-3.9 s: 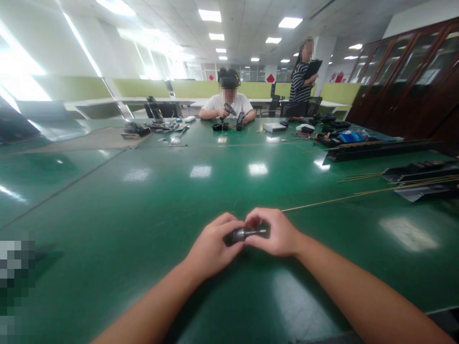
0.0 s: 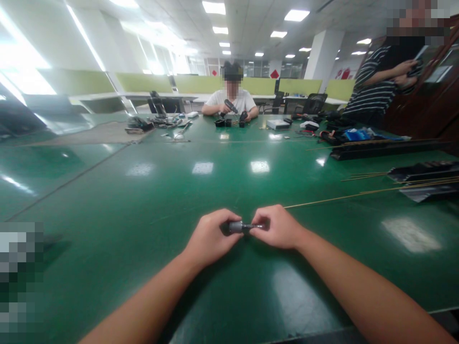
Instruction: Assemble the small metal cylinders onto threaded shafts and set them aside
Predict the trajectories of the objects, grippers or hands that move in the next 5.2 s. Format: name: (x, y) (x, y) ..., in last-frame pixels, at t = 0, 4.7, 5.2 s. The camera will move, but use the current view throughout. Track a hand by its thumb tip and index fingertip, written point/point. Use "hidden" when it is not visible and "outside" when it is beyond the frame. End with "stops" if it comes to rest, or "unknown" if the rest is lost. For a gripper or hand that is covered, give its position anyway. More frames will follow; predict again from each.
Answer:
small metal cylinder with threaded shaft: hidden (46, 300) (104, 261)
right hand: (253, 232)/(255, 230) (249, 255)/(246, 243) (249, 255)/(246, 243)

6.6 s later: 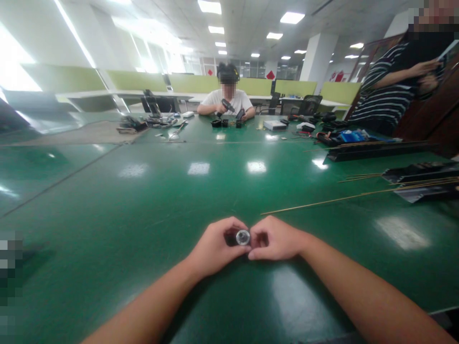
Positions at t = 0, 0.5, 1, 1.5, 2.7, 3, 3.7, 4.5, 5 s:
left hand: (250, 249)/(248, 235) (247, 241)/(243, 228) (246, 245)/(242, 234) (244, 240)/(243, 229) (243, 243)/(241, 235) stops
right hand: (251, 260)/(258, 254) (249, 260)/(256, 251) (258, 242)/(258, 240) (260, 235)/(248, 224) (254, 242)/(249, 236) (253, 246)/(251, 241) (253, 245)/(252, 242) stops

